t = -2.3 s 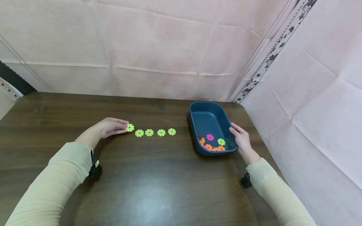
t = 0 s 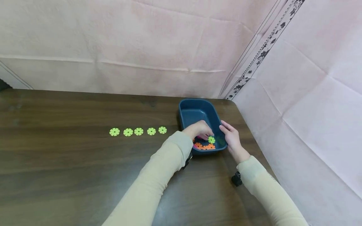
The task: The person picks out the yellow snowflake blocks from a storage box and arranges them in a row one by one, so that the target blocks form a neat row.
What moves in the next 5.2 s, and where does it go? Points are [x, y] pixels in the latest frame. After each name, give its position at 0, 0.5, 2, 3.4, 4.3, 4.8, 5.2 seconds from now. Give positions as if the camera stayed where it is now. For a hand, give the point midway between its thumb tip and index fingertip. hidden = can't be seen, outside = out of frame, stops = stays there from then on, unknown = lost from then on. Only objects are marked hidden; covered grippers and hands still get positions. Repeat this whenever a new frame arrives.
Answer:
yellow snowflake block: [212, 140] [211, 140] [212, 139] [198, 118] [162, 111] [131, 114] [111, 121]
left hand: [212, 134] [213, 135] [212, 137] [197, 116] [159, 109] [128, 111] [108, 118]

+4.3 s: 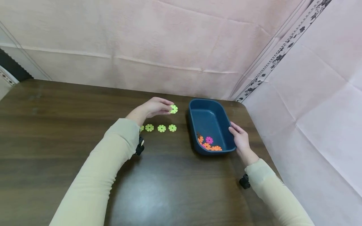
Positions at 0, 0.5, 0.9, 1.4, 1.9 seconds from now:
yellow snowflake block: [174, 109] [143, 110] [124, 116] [114, 124] [114, 126]
left hand: [171, 107] [140, 107] [121, 113] [112, 122] [111, 124]

